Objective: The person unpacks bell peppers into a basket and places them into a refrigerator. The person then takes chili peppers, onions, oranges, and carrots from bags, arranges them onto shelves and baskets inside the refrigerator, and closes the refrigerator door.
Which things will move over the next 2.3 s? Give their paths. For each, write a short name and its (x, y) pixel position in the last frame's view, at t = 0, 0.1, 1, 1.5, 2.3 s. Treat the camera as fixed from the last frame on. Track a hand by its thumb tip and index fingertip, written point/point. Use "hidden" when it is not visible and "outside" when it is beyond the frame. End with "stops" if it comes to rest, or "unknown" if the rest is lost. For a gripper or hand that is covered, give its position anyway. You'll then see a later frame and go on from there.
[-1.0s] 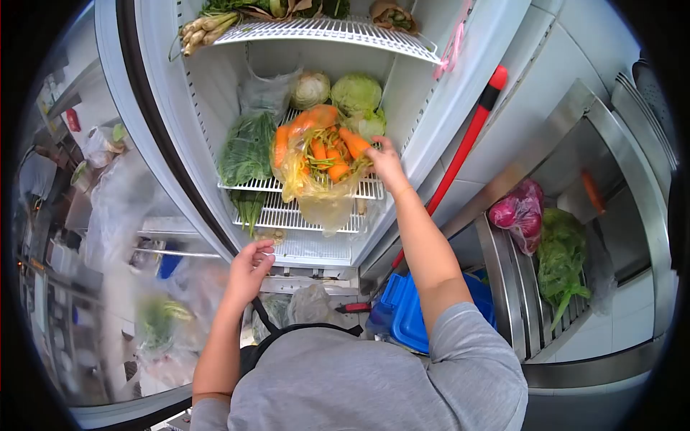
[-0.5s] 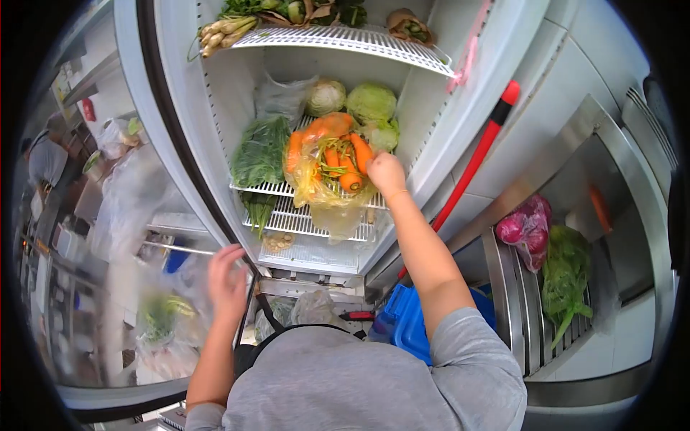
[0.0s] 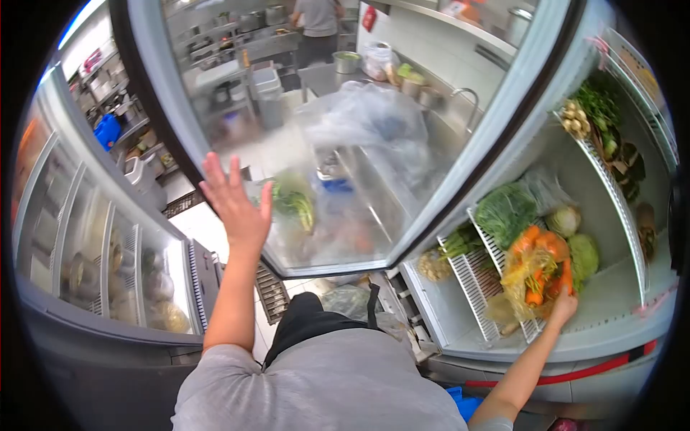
orange carrot: (565, 280) (565, 283) (552, 291) (587, 303) (364, 268)
glass refrigerator door: (340, 135) (329, 128) (365, 139) (381, 141) (336, 156)
left hand: (269, 185)/(235, 156) (264, 178)/(234, 143) (306, 173)/(290, 139) (351, 188)/(343, 148) (359, 292)/(357, 288)
right hand: (567, 284)/(567, 287) (570, 288)/(566, 283) (545, 298)/(548, 297) (576, 304)/(591, 307) (382, 238)/(384, 258)

